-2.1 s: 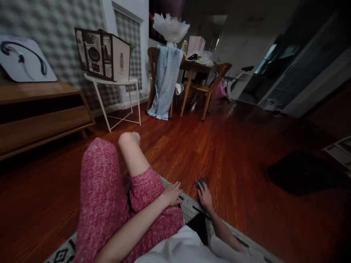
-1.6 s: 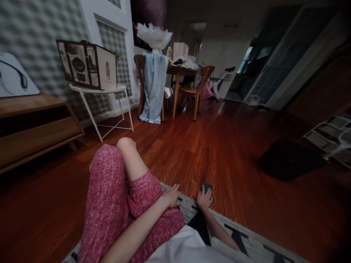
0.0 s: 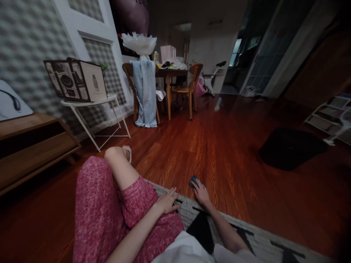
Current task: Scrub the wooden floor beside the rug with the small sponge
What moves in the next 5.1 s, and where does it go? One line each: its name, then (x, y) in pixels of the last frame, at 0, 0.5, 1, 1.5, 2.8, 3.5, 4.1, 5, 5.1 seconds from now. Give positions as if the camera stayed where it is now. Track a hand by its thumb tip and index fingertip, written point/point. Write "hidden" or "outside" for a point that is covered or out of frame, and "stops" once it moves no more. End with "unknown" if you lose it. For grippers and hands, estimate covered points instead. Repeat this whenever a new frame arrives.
small teal sponge: (194, 181) (230, 199) (185, 182) (219, 196) (207, 175) (239, 199) (293, 207) (212, 158) (227, 163)
left hand: (178, 209)/(179, 196) (179, 210)/(181, 197) (179, 209)/(180, 196) (178, 210)/(180, 198) (178, 209)/(179, 199) (194, 221)/(198, 197) (205, 223)/(200, 194) stops
right hand: (196, 189)/(192, 182) (222, 201)/(226, 194) (188, 189)/(184, 182) (212, 200)/(216, 192) (208, 182)/(205, 177) (236, 207)/(236, 199) (279, 201)/(289, 203) (212, 162)/(211, 158) (226, 166)/(226, 162)

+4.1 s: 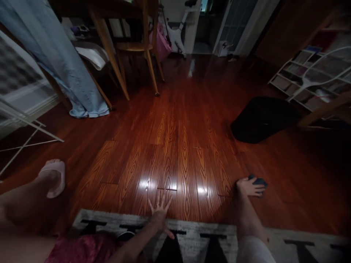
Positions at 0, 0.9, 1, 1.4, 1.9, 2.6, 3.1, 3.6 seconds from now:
small teal sponge: (258, 182) (183, 145) (200, 147) (237, 174) (263, 192) (235, 199) (245, 186) (249, 181)
right hand: (247, 179)/(255, 177) (183, 150)/(182, 145) (198, 152)/(198, 146) (230, 177)/(235, 172) (252, 192)/(258, 188) (229, 203)/(235, 195) (235, 186)/(241, 182) (240, 182)/(245, 178)

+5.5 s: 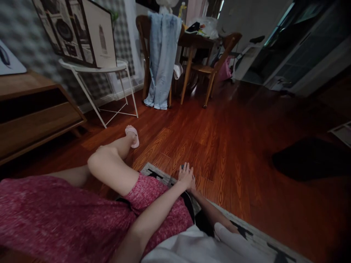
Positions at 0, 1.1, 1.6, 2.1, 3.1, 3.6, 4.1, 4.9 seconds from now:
small teal sponge: (183, 167) (178, 136) (182, 147) (174, 157) (216, 175) (188, 174) (225, 189) (194, 180)
right hand: (184, 179)/(183, 171) (178, 139)/(177, 136) (179, 152)/(179, 147) (176, 164)/(173, 159) (212, 180)/(212, 174) (187, 181)/(185, 174) (220, 195)/(223, 188) (193, 188)/(190, 180)

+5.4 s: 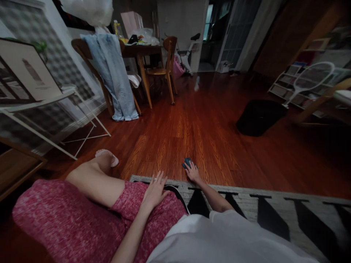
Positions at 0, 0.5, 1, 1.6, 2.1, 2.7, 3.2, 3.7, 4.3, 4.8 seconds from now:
small teal sponge: (187, 163) (192, 161) (186, 172) (162, 171) (225, 170) (214, 169) (188, 170) (190, 163) (180, 159) (174, 168)
right hand: (186, 170)/(184, 164) (191, 166)/(190, 161) (187, 180)/(184, 174) (165, 179)/(161, 175) (222, 173)/(224, 168) (211, 174)/(212, 168) (187, 178)/(187, 170) (189, 169)/(188, 163) (178, 163)/(177, 158) (175, 175)/(172, 169)

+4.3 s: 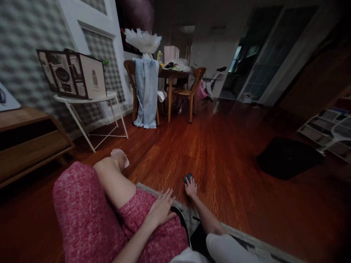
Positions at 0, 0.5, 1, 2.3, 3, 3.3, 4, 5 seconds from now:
small teal sponge: (188, 179) (181, 187) (175, 187) (176, 172) (189, 171) (179, 189) (203, 192) (211, 199)
right hand: (186, 184)/(185, 178) (181, 195)/(178, 188) (174, 196)/(172, 189) (174, 176)/(173, 172) (186, 175)/(186, 171) (180, 198)/(177, 190) (199, 198)/(199, 192) (205, 205)/(206, 198)

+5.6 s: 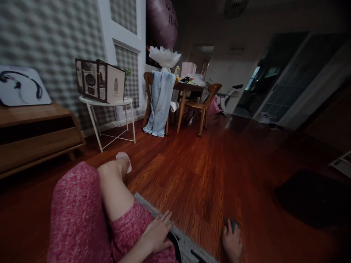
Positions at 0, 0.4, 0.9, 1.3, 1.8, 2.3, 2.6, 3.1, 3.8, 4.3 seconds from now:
small teal sponge: (233, 224) (214, 225) (189, 204) outside (174, 205) (252, 247) (246, 235) (177, 173) (179, 167) (223, 202)
left hand: (174, 247)/(175, 223) (175, 249)/(176, 226) (175, 248)/(175, 223) (175, 249)/(177, 225) (175, 249)/(177, 224) (173, 250)/(176, 226) (167, 232)/(171, 211) (163, 218)/(164, 199) (161, 217)/(160, 200) (161, 220)/(162, 204)
right hand: (226, 228)/(229, 221) (207, 228)/(211, 219) (189, 212)/(187, 203) (245, 259)/(253, 253) (172, 214)/(171, 204) (243, 250)/(245, 240) (234, 230)/(240, 223) (174, 176)/(176, 172) (177, 170)/(178, 166) (217, 202)/(222, 199)

